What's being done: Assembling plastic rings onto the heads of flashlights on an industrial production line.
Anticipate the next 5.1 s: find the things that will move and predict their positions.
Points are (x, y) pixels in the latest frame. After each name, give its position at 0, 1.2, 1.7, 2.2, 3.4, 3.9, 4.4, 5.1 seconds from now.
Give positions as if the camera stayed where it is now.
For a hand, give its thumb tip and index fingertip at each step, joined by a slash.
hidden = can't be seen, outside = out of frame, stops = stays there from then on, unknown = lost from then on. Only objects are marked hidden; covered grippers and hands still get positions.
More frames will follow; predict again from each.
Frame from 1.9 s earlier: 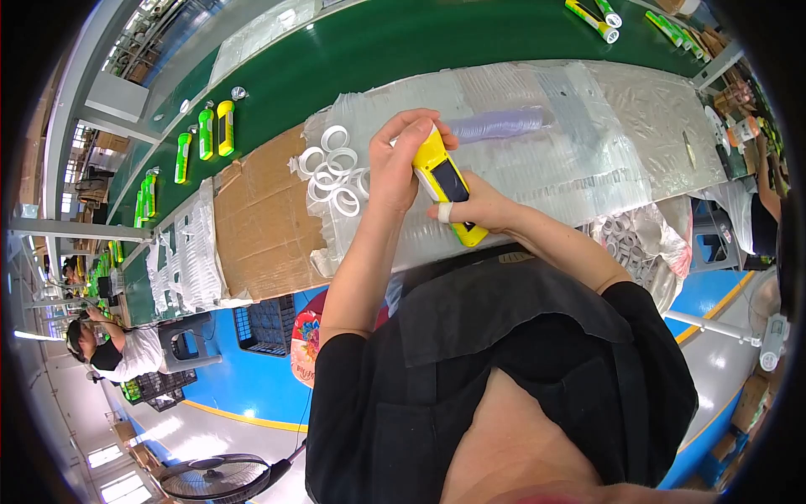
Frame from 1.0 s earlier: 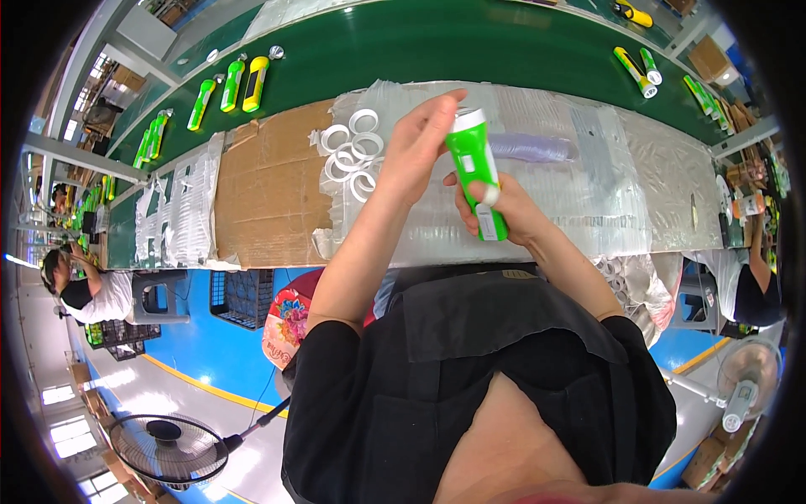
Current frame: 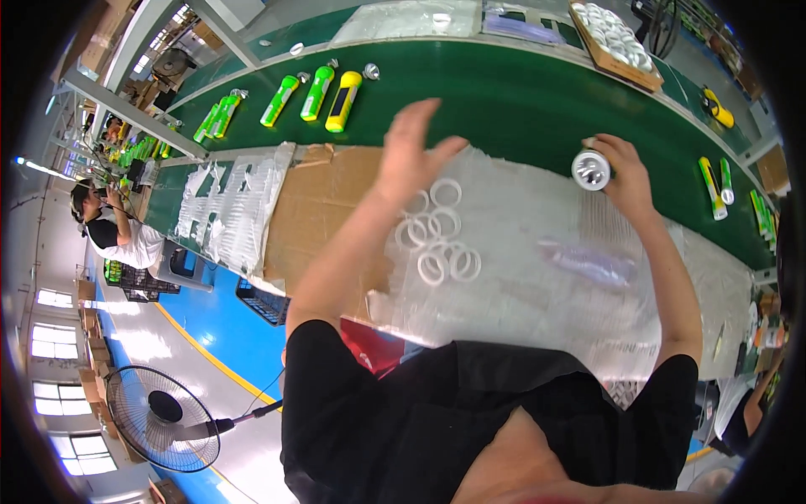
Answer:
green and yellow flashlight: (596, 168) (707, 285) stops
green and yellow flashlight: (343, 101) (545, 299) (521, 329) (548, 324) (532, 328) (552, 269) (544, 269) (563, 284)
white plastic ring: hidden hidden hidden hidden hidden (448, 235) (558, 266) (598, 287)
clear plastic lens: hidden hidden hidden (535, 240) (550, 302) (574, 269) (585, 276) (600, 285)
left hand: (459, 141)/(435, 99) (562, 251)/(574, 222) (535, 337)/(556, 315) (549, 251)/(544, 215) (544, 316)/(563, 299) (464, 269)/(466, 251) (549, 296)/(562, 269) (588, 315)/(591, 284)
right hand: (600, 168)/(591, 141) (560, 312)/(556, 273) (530, 332)/(525, 303) (577, 313)/(563, 288) (551, 315)/(537, 292) (562, 277)/(566, 249) (556, 278)/(559, 245) (604, 303)/(606, 278)

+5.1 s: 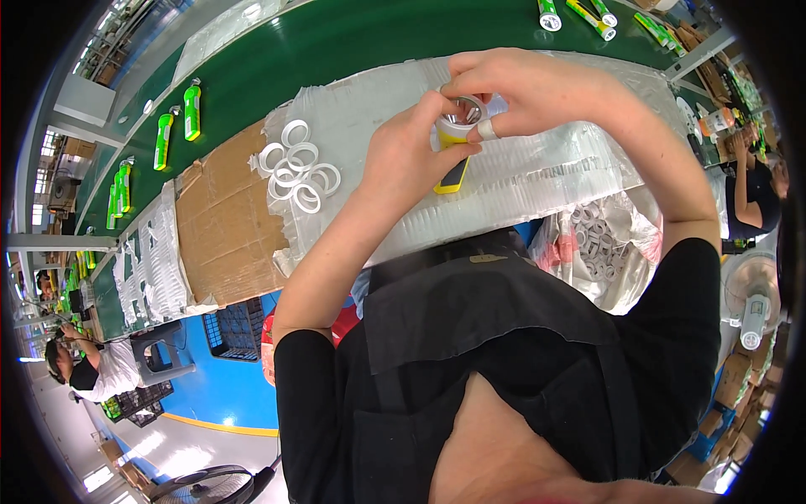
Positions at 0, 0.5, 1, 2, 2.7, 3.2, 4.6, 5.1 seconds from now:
green and yellow flashlight: (453, 151) (458, 151) (463, 153) (448, 141) (460, 150) (447, 156) (443, 60) outside
white plastic ring: (462, 115) (470, 110) (481, 119) (429, 98) (436, 80) (427, 107) (430, 32) (482, 12)
clear plastic lens: (462, 112) hidden hidden (424, 92) hidden hidden (429, 22) (483, 10)
left hand: (475, 149)/(453, 116) (483, 142)/(463, 111) (490, 146)/(476, 113) (456, 120)/(419, 91) (442, 121)/(401, 68) (433, 104)/(417, 72) (331, 87)/(313, 62) (207, 118)/(192, 114)
right hand: (478, 124)/(462, 101) (477, 124)/(491, 92) (486, 140)/(480, 100) (435, 163)/(440, 120) (487, 119)/(425, 153) (431, 182)/(422, 163) (450, 88)/(429, 63) (494, 17)/(482, 6)

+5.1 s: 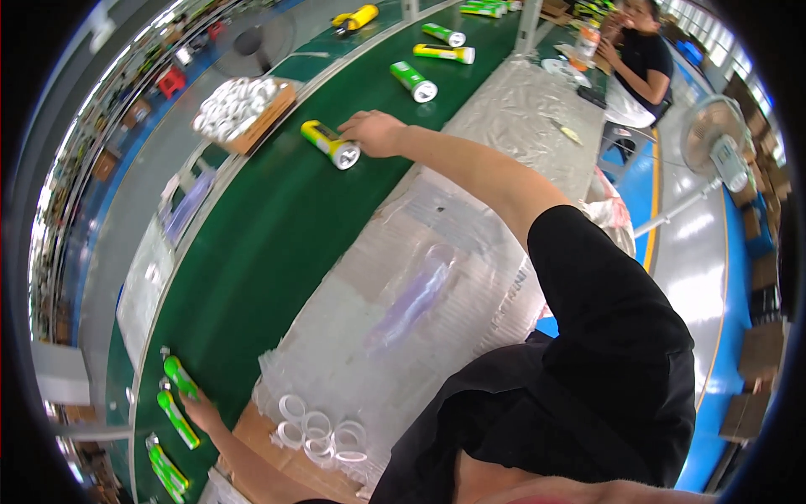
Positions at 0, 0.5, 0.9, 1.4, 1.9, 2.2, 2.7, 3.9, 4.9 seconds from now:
green and yellow flashlight: (329, 144) (374, 169) stops
green and yellow flashlight: (183, 381) (312, 309) (440, 409) (447, 437) (471, 422) (462, 373) (463, 391) (426, 409) (422, 378)
white plastic ring: (346, 155) (386, 174) stops
clear plastic lens: (348, 156) (376, 164) (376, 164) hidden hidden hidden hidden hidden hidden
clear plastic lens: hidden hidden hidden hidden hidden (363, 337) (421, 370) (400, 399) (401, 360)
left hand: (193, 386)/(177, 387) (316, 352)/(274, 322) (333, 393)/(320, 328) (367, 410)/(359, 394) (444, 405)/(444, 378) (383, 333)/(343, 322) (417, 385)/(407, 354) (386, 419)/(347, 368) (312, 378)/(274, 368)
right hand: (358, 144)/(341, 139) (299, 297)/(299, 279) (410, 439)/(389, 415) (438, 451)/(402, 436) (430, 414)/(401, 401) (434, 342)/(408, 341) (427, 373)/(402, 370) (406, 409)/(369, 391) (406, 383)/(378, 367)

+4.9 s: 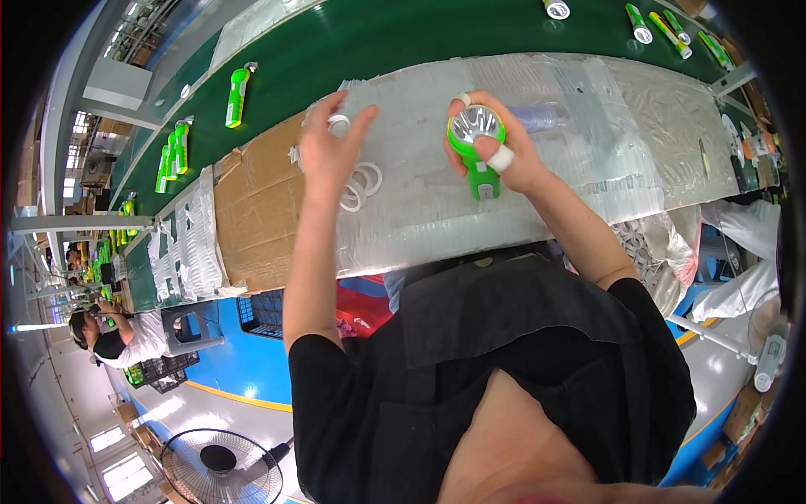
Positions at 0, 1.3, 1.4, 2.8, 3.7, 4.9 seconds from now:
green and yellow flashlight: (480, 152) (484, 167) (485, 168) (498, 165) stops
white plastic ring: hidden (462, 134) (465, 135) (510, 122) (514, 115) (507, 108)
clear plastic lens: (475, 125) (461, 136) (463, 137) (509, 121) hidden hidden
left hand: (375, 112)/(347, 90) (465, 172)/(465, 128) (467, 173)/(467, 129) (520, 150)/(505, 113) (521, 147)/(507, 114) (518, 146)/(498, 112)
right hand: (462, 147)/(450, 118) (465, 158)/(456, 103) (468, 161)/(458, 102) (518, 141)/(520, 105) (509, 147)/(521, 104) (493, 119)/(514, 92)

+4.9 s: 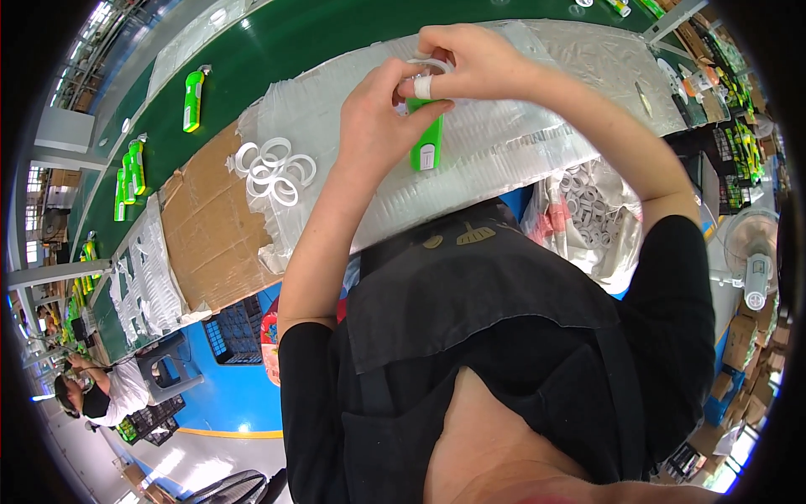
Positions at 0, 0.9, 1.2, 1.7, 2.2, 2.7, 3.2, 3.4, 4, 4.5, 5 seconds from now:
green and yellow flashlight: (427, 126) (322, 70) outside outside stops
green and yellow flashlight: (193, 101) (193, 101) (186, 100) (244, 39) (367, 158) (362, 225) (408, 202) (446, 148) (463, 148) (440, 156) (407, 174)
white plastic ring: (431, 73) (330, 73) outside outside stops
clear plastic lens: hidden (340, 75) outside hidden hidden hidden hidden hidden hidden hidden hidden
clear plastic lens: hidden hidden hidden hidden hidden hidden hidden hidden (369, 110) (414, 132) (397, 109)
left hand: (447, 108)/(422, 79) (363, 70)/(331, 25) (242, 68)/(206, 61) (277, 50)/(249, 38) (325, 47)/(339, 44) (341, 72)/(362, 77) (452, 133)/(449, 103) (401, 106)/(378, 80) (388, 120)/(373, 91) (410, 145)/(414, 113) (385, 146)/(397, 122)
right hand: (418, 87)/(436, 60) (360, 99)/(321, 69) outside (393, 4)/(380, 2) (409, 75)/(357, 84) (399, 122)/(366, 125) (441, 118)/(413, 106) (462, 103)/(434, 102) (466, 112)/(431, 116) (419, 134)/(398, 126) (394, 137)/(374, 136)

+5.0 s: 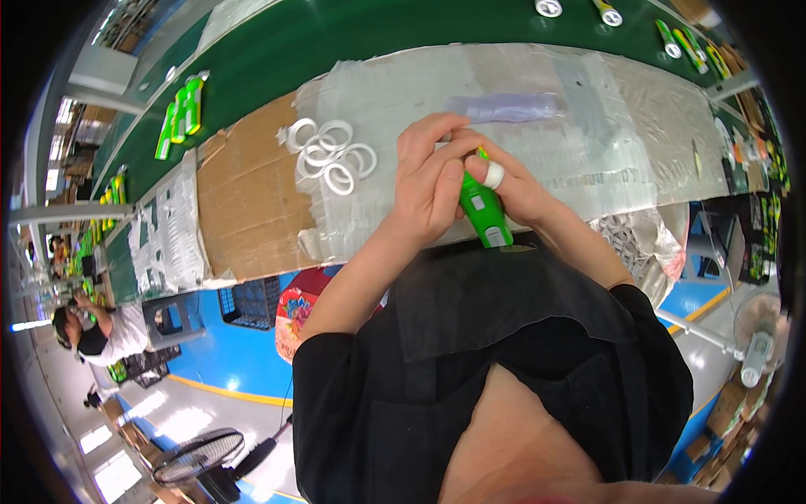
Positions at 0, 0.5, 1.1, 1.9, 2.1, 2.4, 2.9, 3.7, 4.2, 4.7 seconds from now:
green and yellow flashlight: (481, 202) (471, 142) (460, 142) (478, 144) (488, 147) (492, 153) (498, 149) (489, 143) (496, 139) (446, 135)
white plastic ring: hidden hidden (410, 110) (470, 97) (495, 96) (517, 106) (527, 100) (493, 103) (501, 97) (443, 125)
clear plastic lens: (477, 126) (464, 99) hidden hidden hidden hidden hidden (493, 102) (501, 96) (442, 121)
left hand: (458, 161)/(474, 139) (374, 163)/(346, 126) (429, 145)/(410, 116) (482, 145)/(471, 109) (501, 143)/(489, 103) (527, 141)/(507, 105) (528, 132)/(516, 101) (504, 134)/(491, 102) (507, 129)/(497, 96) (473, 122)/(456, 81)
right hand: (469, 154)/(445, 144) (464, 104)/(433, 93) (442, 121)/(431, 92) (490, 111)/(472, 68) (511, 114)/(496, 79) (531, 127)/(515, 91) (522, 100)/(523, 82) (509, 132)/(474, 71) (501, 125)/(502, 72) (459, 199)/(425, 159)

